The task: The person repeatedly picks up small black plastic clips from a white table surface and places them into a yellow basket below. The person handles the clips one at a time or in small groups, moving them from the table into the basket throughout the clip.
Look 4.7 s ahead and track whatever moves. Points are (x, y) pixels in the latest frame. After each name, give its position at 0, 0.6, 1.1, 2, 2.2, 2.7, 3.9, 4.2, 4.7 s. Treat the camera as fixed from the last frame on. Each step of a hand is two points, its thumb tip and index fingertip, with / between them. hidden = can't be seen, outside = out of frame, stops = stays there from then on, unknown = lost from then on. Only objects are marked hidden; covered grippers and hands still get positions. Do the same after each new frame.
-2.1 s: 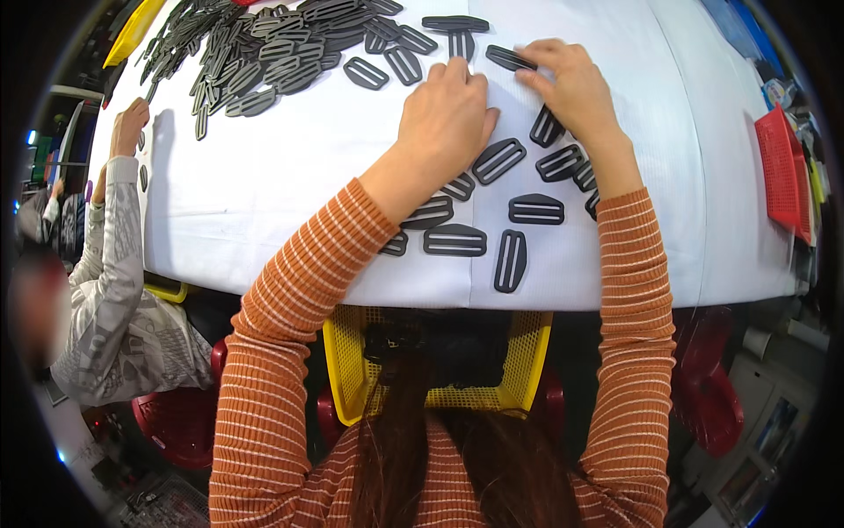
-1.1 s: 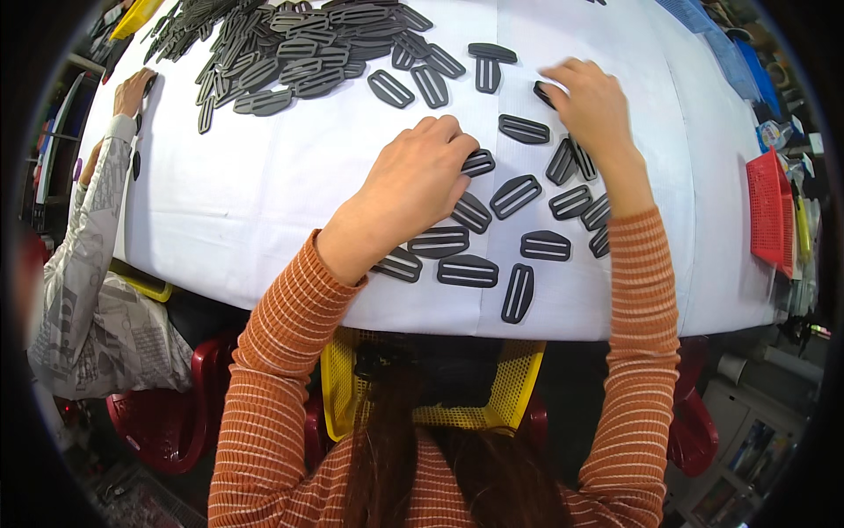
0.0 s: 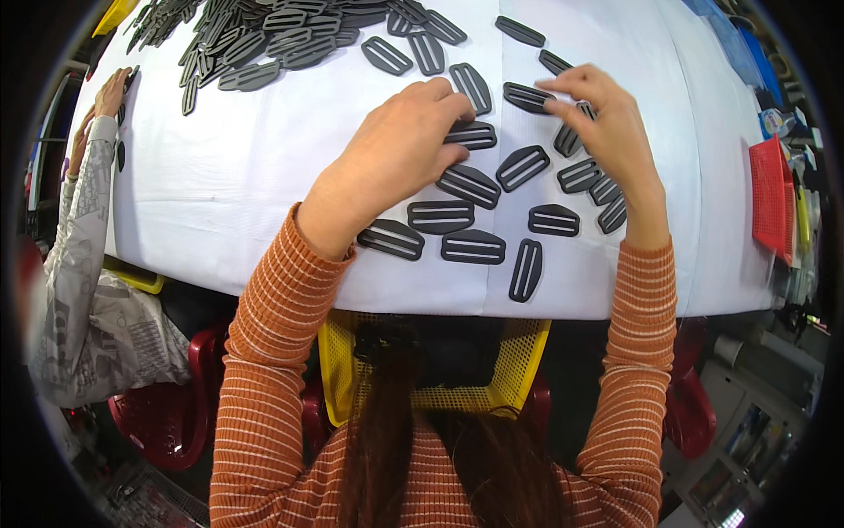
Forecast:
black plastic clip: (390, 239) (390, 239) (390, 239) (390, 239) (390, 239) (402, 247) (407, 260) stops
black plastic clip: (529, 98) (534, 128) stops
black plastic clip: (520, 30) (520, 30) (520, 30) (499, 34) (514, 88) (523, 91) stops
black plastic clip: (606, 125) (606, 125) (618, 113) (634, 131) stops
left hand: (456, 147)/(464, 116) (445, 122)/(451, 94) (448, 114)/(458, 91) (399, 93)/(408, 84) (357, 170)/(370, 150) (377, 250)/(394, 221) (397, 230)/(416, 194) (411, 210)/(429, 177) (415, 209)/(433, 180)
right hand: (549, 106)/(540, 88) (523, 170)/(527, 162) (624, 122)/(624, 112) (520, 61)/(502, 37) (547, 126)/(532, 90) (468, 229)/(465, 203) (504, 219)/(494, 196) (558, 238)/(552, 211) (473, 236)/(458, 192)

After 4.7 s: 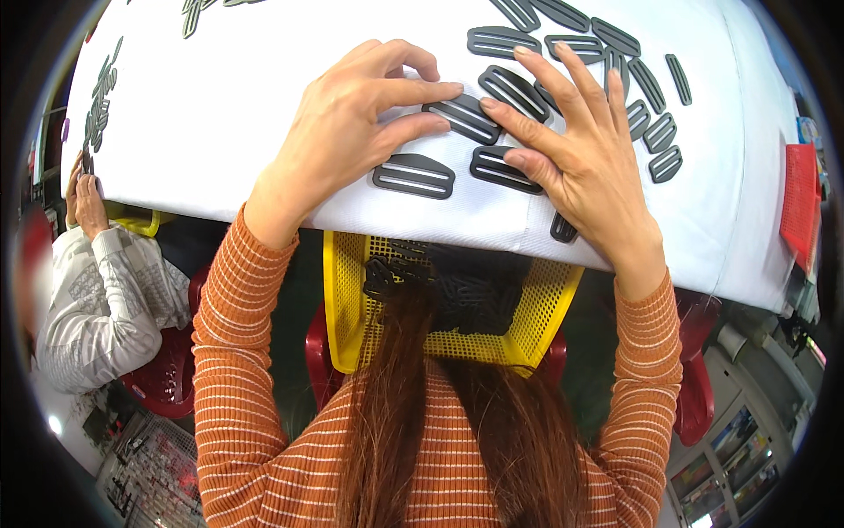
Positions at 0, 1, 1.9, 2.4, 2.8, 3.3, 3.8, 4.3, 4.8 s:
black plastic clip: (504, 168) (505, 159) (509, 194) stops
black plastic clip: (602, 152) (602, 152) (602, 152) (618, 182) (615, 186) stops
black plastic clip: (567, 95) (567, 95) (567, 95) (567, 95) (573, 93) (571, 142) stops
black plastic clip: (463, 117) (452, 119) (459, 113) (441, 159) stops
black plastic clip: (413, 176) (417, 183) (435, 202) stops
black plastic clip: (513, 92) (513, 92) (513, 92) (529, 104) (520, 114) (493, 126) stops
black plastic clip: (636, 120) (636, 120) (636, 120) (636, 120) (636, 123) (636, 126) (611, 140) (626, 159) (626, 159)
black plastic clip: (659, 132) (659, 132) (659, 132) (659, 132) (659, 132) (659, 132) (659, 132) (659, 132) (657, 154)
black plastic clip: (665, 164) (665, 164) (665, 164) (665, 164) (665, 164) (665, 164) (657, 174) (652, 181) (635, 186)
black plastic clip: (502, 42) (502, 42) (502, 42) (502, 42) (502, 42) (512, 44) (497, 85) (504, 88) (504, 88)
left hand: (432, 124)/(456, 90) (408, 188)/(423, 150) (430, 122)/(444, 105) (504, 107)/(523, 71) (495, 118)/(499, 104) (493, 55)/(502, 24) (482, 58)/(489, 49) (648, 131)/(650, 108) (644, 140)/(636, 122)
right hand: (502, 159)/(485, 108) (526, 182)/(528, 159) (587, 205)/(592, 183) (627, 181)/(630, 169) (577, 112)/(577, 86) (645, 135)/(640, 105) (632, 136)/(633, 121) (666, 203)/(675, 182) (680, 201)/(682, 186)

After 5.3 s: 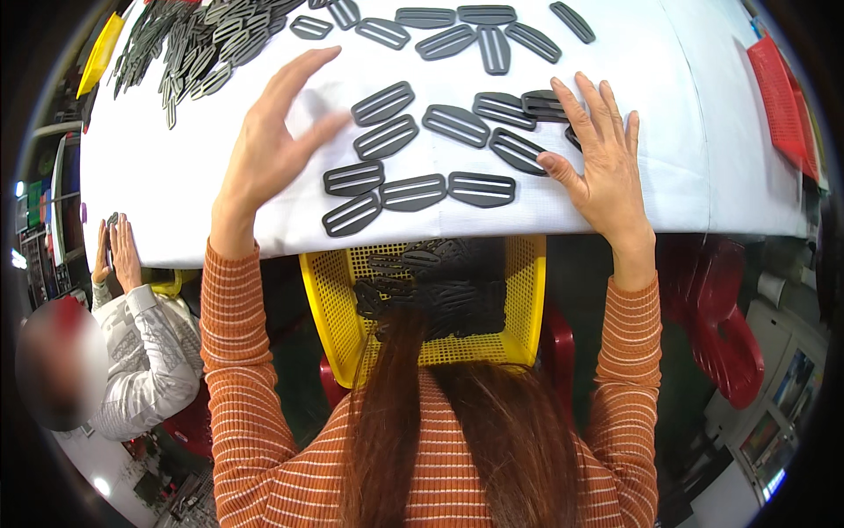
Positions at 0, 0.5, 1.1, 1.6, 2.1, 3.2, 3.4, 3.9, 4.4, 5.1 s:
black plastic clip: (382, 103) (430, 105) hidden hidden hidden hidden hidden hidden hidden hidden
black plastic clip: (446, 42) (446, 42) (434, 38) (437, 103) (437, 103) (437, 103) (437, 103) (437, 103) (412, 121) hidden
black plastic clip: (425, 17) (425, 17) (425, 17) (425, 17) (431, 41) (379, 72) (379, 72) (379, 72) hidden hidden
black plastic clip: (382, 33) (382, 33) (382, 33) (382, 33) (382, 33) (382, 33) (382, 33) (382, 33) (401, 148) hidden
black plastic clip: (493, 49) (493, 49) (474, 41) (501, 110) (501, 110) (501, 110) (501, 110) (501, 110) hidden hidden
black plastic clip: (533, 42) (533, 42) (533, 42) (533, 42) (507, 62) (500, 51) (500, 51) (500, 51) hidden hidden
black plastic clip: (572, 21) (572, 21) (572, 21) (572, 21) (572, 21) (552, 25) (552, 23) (549, 14) hidden hidden
left hand: (352, 126)/(336, 50) (459, 227)/(444, 104) (436, 56)/(429, 31) (431, 77)/(434, 63) (421, 44)/(422, 33) (330, 34)/(338, 25) (291, 26)/(302, 20) (279, 24)/(291, 15) (379, 121)/(378, 71) (183, 79)/(170, 88)
right hand: (527, 162)/(546, 91) (440, 197)/(454, 124) (474, 58)/(494, 44) (518, 66)/(524, 63) (516, 42)/(514, 35) (571, 20)/(565, 8) (570, 6)/outside (535, 27)/outside (408, 157)/(395, 99) (401, 86)/(395, 57)

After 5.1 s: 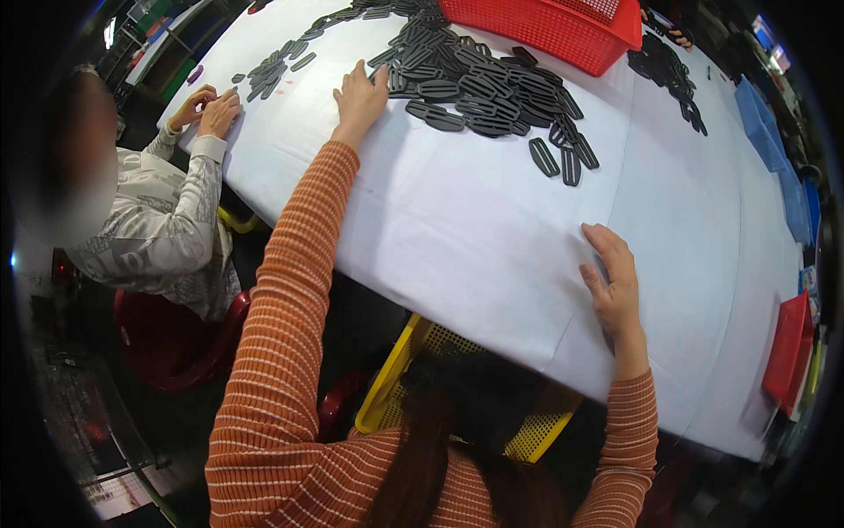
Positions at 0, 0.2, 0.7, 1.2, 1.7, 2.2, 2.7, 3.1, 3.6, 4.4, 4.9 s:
black plastic clip: hidden hidden hidden (524, 294) (492, 304) stops
black plastic clip: hidden hidden hidden (561, 270) (530, 290) (519, 270) stops
black plastic clip: hidden hidden hidden (594, 282) (558, 285) (550, 267) stops
black plastic clip: hidden hidden hidden (576, 234) (576, 234) (564, 231) (551, 228) stops
black plastic clip: hidden hidden hidden hidden hidden (622, 286) (622, 301) (622, 314) stops
black plastic clip: hidden hidden hidden hidden hidden hidden hidden (606, 249) (609, 276) stops
black plastic clip: hidden hidden hidden hidden hidden hidden (597, 190) (597, 190) (592, 224) (591, 235) (591, 235)
black plastic clip: hidden hidden hidden (550, 145) (550, 145) (550, 145) (550, 145) (551, 137) (512, 190) (510, 208) (510, 208)
black plastic clip: hidden hidden hidden (574, 161) (574, 161) (574, 161) (574, 161) (574, 161) (574, 161) (539, 179) (536, 181)
bunch of black plastic clips: (409, 73) (421, 73) (572, 173) (639, 226) stops
left hand: (388, 70)/(367, 64) (416, 68)/(397, 56) (561, 181)/(551, 147) (520, 299)/(537, 273) (505, 295)/(533, 282) (533, 225)/(555, 212) (566, 204)/(580, 194) (532, 152)/(552, 144) (500, 201)/(521, 170) (516, 176)/(538, 162) (478, 205)/(496, 188)
right hand: (580, 263)/(586, 232) (568, 260)/(577, 228) (546, 259)/(579, 209) (585, 294)/(605, 271) (556, 299)/(570, 275) (625, 292)/(631, 282) (595, 241)/(604, 232) (617, 250)/(621, 244) (605, 235)/(605, 224) (631, 260)/(632, 242) (587, 310)/(598, 287)

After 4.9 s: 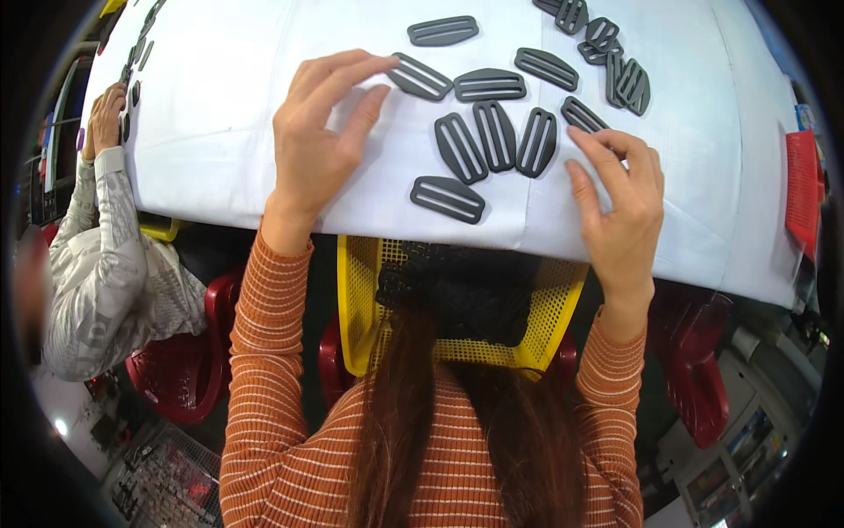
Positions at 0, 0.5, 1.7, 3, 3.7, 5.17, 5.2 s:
black plastic clip: (447, 199) (433, 211) (388, 196) stops
black plastic clip: (460, 147) (461, 142) (396, 134) stops
black plastic clip: (489, 86) (489, 86) (488, 85) (477, 116) stops
black plastic clip: (535, 143) (535, 143) (535, 143) (495, 162) (486, 164) stops
black plastic clip: (617, 163) (617, 163) (617, 163) (548, 154) (530, 167) stops
black plastic clip: (585, 117) (585, 117) (585, 117) (585, 117) (584, 122) (576, 204) (576, 204)
black plastic clip: (442, 30) (442, 30) (444, 33) hidden (404, 84) stops
left hand: (378, 86)/(388, 58) (406, 225)/(427, 196) (432, 54)/(438, 27) (455, 166)/(476, 147) (395, 64)/(407, 54) (345, 166)/(353, 114) (341, 168)/(353, 115)
right hand: (570, 167)/(574, 135) (473, 165)/(483, 132) (508, 98)/(507, 78) (537, 160)/(555, 134) (590, 135)/(597, 116) (590, 224)/(610, 199) (589, 223)/(606, 197)

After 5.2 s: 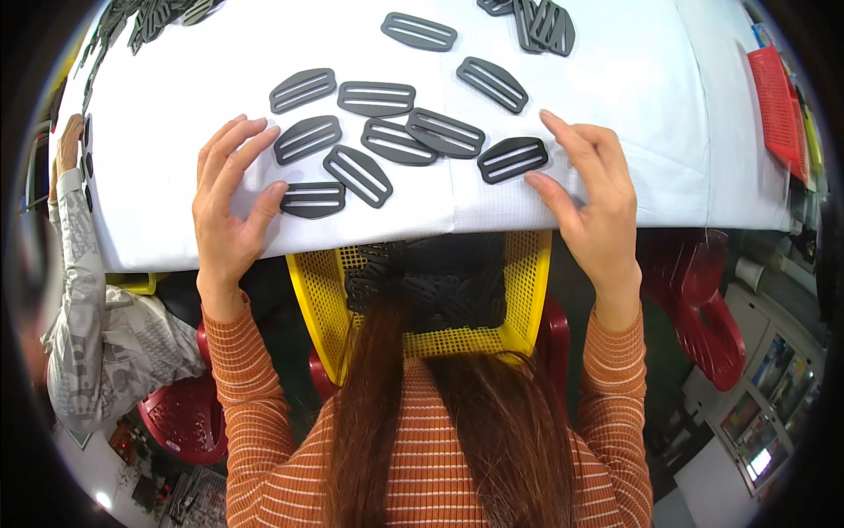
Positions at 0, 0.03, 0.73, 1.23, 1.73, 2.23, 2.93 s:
bunch of black plastic clips: (538, 22) (538, 22) (538, 22) (538, 22) (538, 22) (538, 22) (444, 96)
left hand: (278, 181)/(273, 131) (276, 183)/(272, 132) (278, 192)/(271, 137) (339, 235)/(277, 116) (412, 200)/(393, 59) (431, 54)/(457, 2) (331, 198)/(356, 152)
right hand: (532, 176)/(545, 144) (532, 175)/(541, 142) (505, 83)/(514, 72) (521, 150)/(533, 81) (397, 171)/(392, 72) (527, 81)/(529, 30) (467, 96)/(456, 66)

